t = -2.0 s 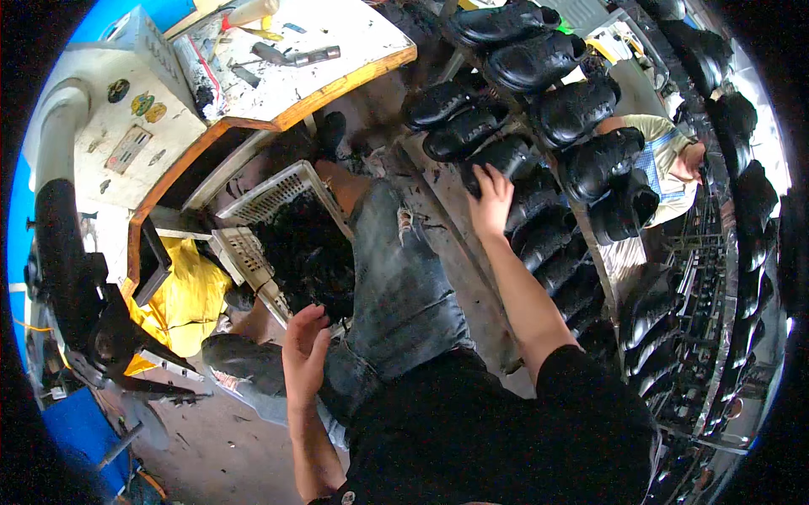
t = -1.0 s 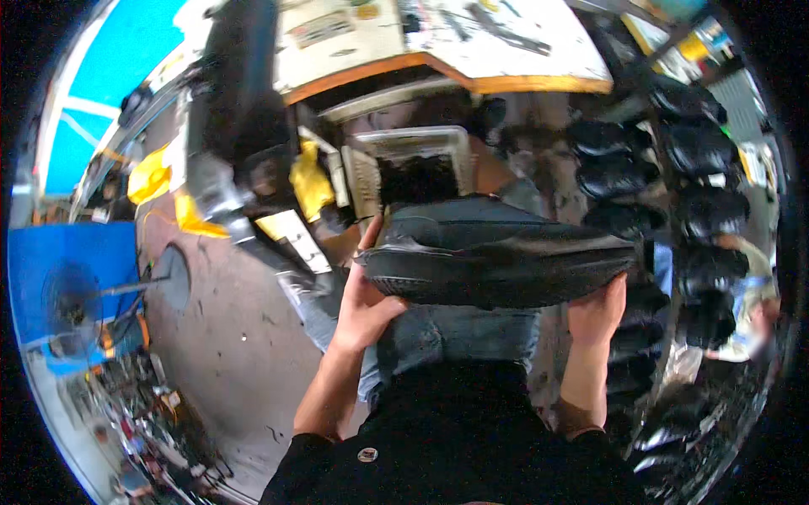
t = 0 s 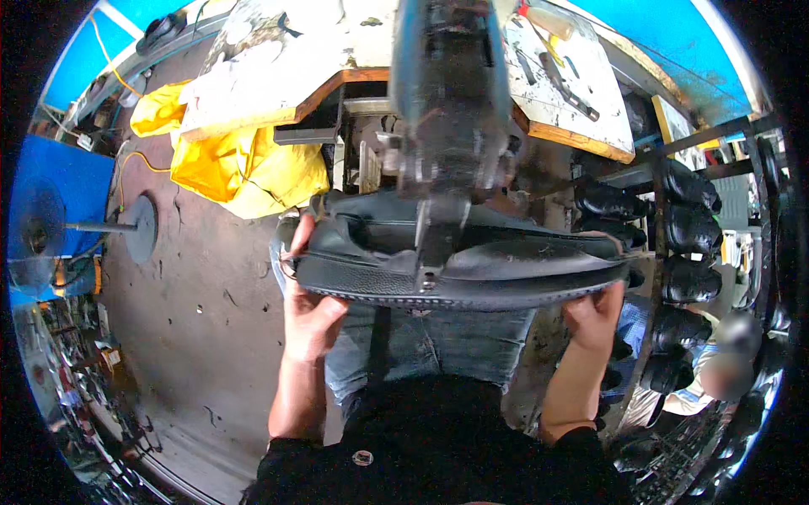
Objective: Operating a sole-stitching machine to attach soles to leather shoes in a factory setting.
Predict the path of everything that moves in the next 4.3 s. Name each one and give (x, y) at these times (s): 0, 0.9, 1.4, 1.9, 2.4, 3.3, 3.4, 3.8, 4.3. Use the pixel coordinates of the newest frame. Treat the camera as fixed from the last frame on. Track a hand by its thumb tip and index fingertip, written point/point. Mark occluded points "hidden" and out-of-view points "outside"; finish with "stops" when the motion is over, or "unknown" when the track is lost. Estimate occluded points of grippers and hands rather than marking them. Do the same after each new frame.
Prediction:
black leather shoe: (461, 256) (438, 262) (441, 257) (484, 254) (492, 251) (535, 259) (532, 262) (495, 246) (378, 256)
left hand: (346, 302)/(306, 221) (415, 313)/(409, 229) (406, 313)/(388, 243) (394, 311)/(382, 233) (335, 282)/(345, 246) (405, 298)/(387, 232) (390, 293)/(374, 234) (331, 270)/(321, 230) (236, 273)/(213, 244)
right hand: (568, 303)/(589, 235) (430, 299)/(445, 239) (436, 307)/(461, 232) (522, 287)/(545, 218) (550, 315)/(611, 199) (608, 277)/(627, 225) (591, 283)/(629, 223) (542, 314)/(588, 208) (435, 316)/(471, 207)

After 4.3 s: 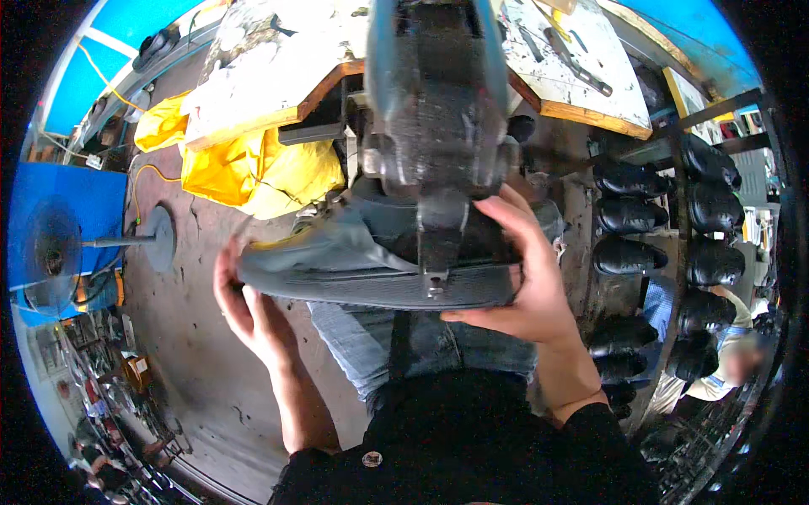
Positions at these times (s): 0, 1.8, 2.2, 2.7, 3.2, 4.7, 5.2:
black leather shoe: (386, 255) (600, 284) (645, 301) (631, 294) stops
black leather shoe: (622, 335) (622, 335) (622, 335) (632, 332) (571, 299) (404, 246) (392, 252)
left hand: (249, 279)/(224, 251) (436, 289)/(427, 241) (451, 296)/(455, 266) (468, 306)/(474, 277) (478, 306)/(475, 247) (302, 306)/(276, 230) (367, 339)/(249, 248)
right hand: (452, 313)/(483, 196) (598, 339)/(635, 295) (600, 311)/(622, 301) (607, 346)/(629, 341) (636, 358)/(654, 327) (513, 281)/(536, 209) (463, 292)/(484, 215)

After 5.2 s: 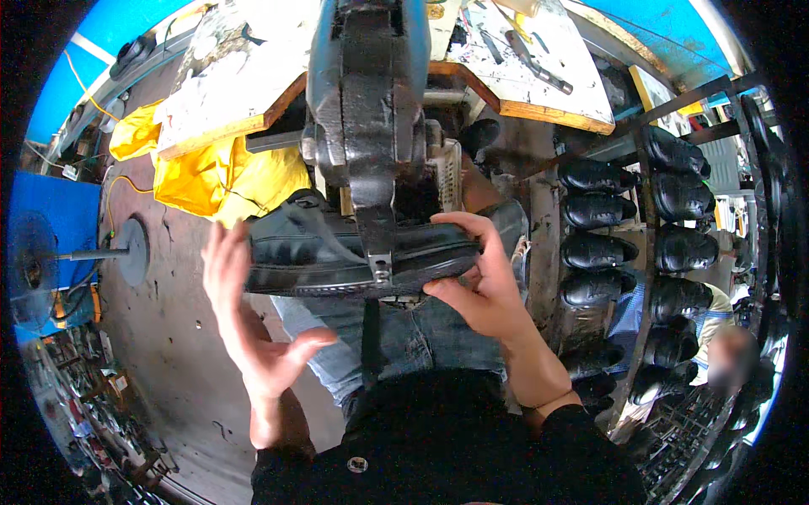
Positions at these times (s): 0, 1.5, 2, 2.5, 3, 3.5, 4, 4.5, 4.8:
black leather shoe: (354, 252) (413, 257) (480, 237) (443, 238) (464, 239) (486, 222) (443, 233) (316, 257) (362, 254)
left hand: (329, 334)/(215, 246) (372, 303)/(355, 231) (375, 294)/(351, 220) (367, 290)/(346, 235) (417, 297)/(402, 231) (366, 287)/(338, 231) (302, 283)/(306, 241) (209, 329)/(172, 286) (378, 314)/(334, 204)
right hand: (424, 287)/(441, 212) (437, 307)/(450, 234) (541, 268)/(563, 196) (529, 263)/(546, 187) (510, 269)/(530, 200) (557, 265)/(592, 184) (541, 304)/(571, 178) (413, 308)/(429, 205) (411, 305)/(405, 213)

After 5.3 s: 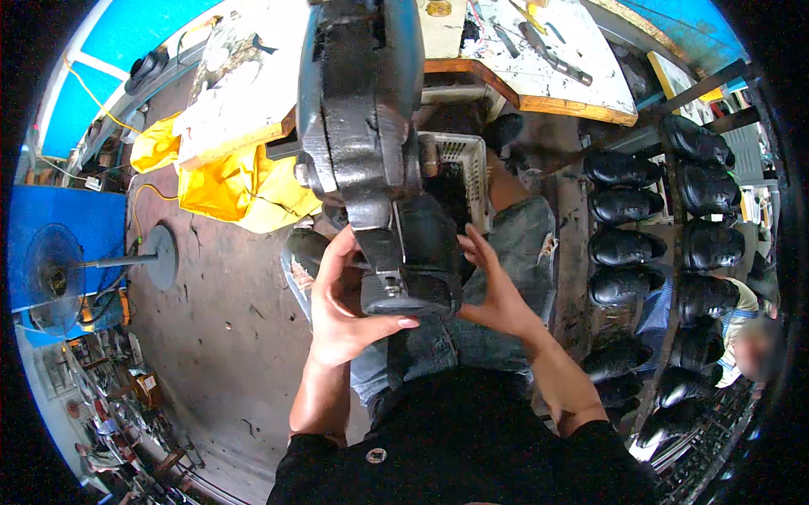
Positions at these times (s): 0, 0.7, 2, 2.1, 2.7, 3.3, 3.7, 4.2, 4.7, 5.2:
black leather shoe: (417, 259) (468, 243) (426, 244) (424, 245) (432, 250) (438, 253) (500, 232) (495, 224) (457, 230) (586, 321)
left hand: (418, 324)/(360, 222) (394, 307)/(385, 253) (402, 295)/(372, 232) (402, 296)/(372, 233) (425, 308)/(414, 245) (405, 305)/(395, 242) (402, 304)/(380, 230) (358, 300)/(360, 267) (310, 287)/(328, 255) (518, 319)/(529, 284)
right hand: (452, 315)/(470, 232) (591, 242)/(593, 193) (430, 293)/(424, 218) (430, 295)/(420, 218) (457, 293)/(484, 212) (467, 279)/(484, 203) (576, 261)/(597, 177) (579, 271)/(611, 166) (529, 276)/(558, 171) (578, 347)/(616, 311)

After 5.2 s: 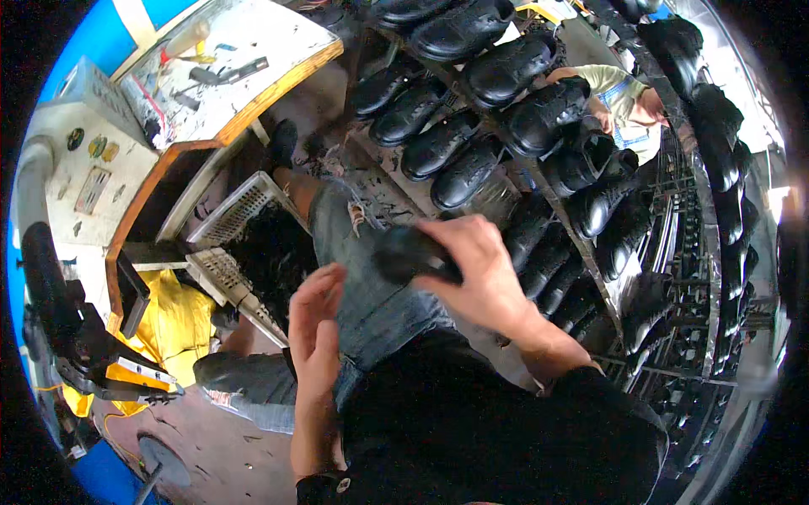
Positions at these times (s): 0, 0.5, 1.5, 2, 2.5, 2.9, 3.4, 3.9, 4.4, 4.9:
black leather shoe: (415, 255) (484, 203) stops
black leather shoe: (527, 227) (527, 227) (333, 253) (335, 237) (268, 290) (226, 340) (232, 341) (253, 335) (274, 304) (290, 263)
left hand: (335, 316)/(321, 280) (350, 326)/(350, 304) (262, 379)/(197, 321) (242, 402)/(174, 323) (204, 433)/(167, 377) (195, 450)/(161, 412) (229, 399)/(138, 376) (235, 387)/(192, 363) (229, 393)/(191, 351) (221, 397)/(189, 366)
right hand: (429, 282)/(427, 225) (486, 261)/(496, 227) (423, 199)/(407, 160) (439, 127)/(413, 100) (291, 261)/(271, 165) (268, 314)/(229, 245) (243, 362)/(194, 314) (250, 376)/(192, 337) (317, 307)/(270, 249) (339, 242)/(275, 165)

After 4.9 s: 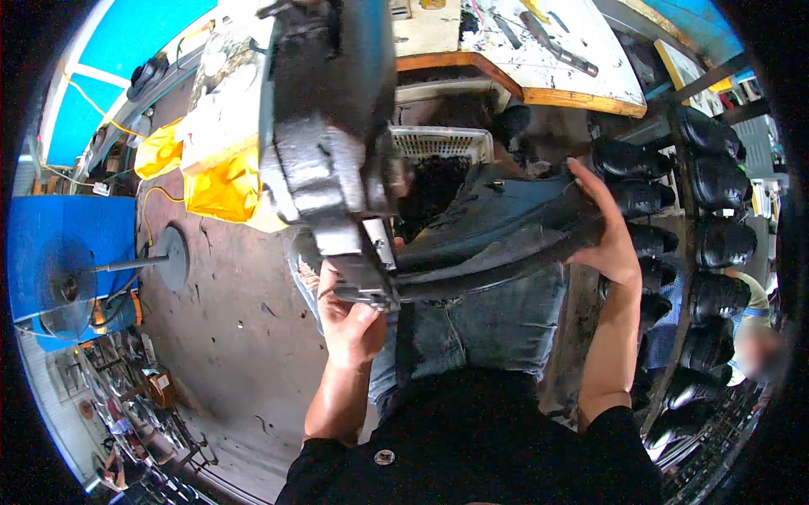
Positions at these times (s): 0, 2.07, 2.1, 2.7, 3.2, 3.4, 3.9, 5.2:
black leather shoe: (493, 237) (461, 253) (468, 253) (446, 258) (459, 253) (460, 254) (479, 250) (620, 356)
left hand: (375, 307)/(353, 248) (427, 328)/(379, 237) (431, 327)/(385, 240) (425, 329)/(376, 247) (436, 327)/(388, 240) (440, 332)/(396, 245) (422, 322)/(374, 248) (478, 315)/(486, 292)
right hand: (564, 267)/(574, 169) (509, 305)/(514, 243) (521, 303)/(525, 241) (497, 302)/(498, 248) (522, 296)/(521, 236) (518, 301)/(516, 241) (555, 288)/(565, 218) (582, 383)/(614, 373)

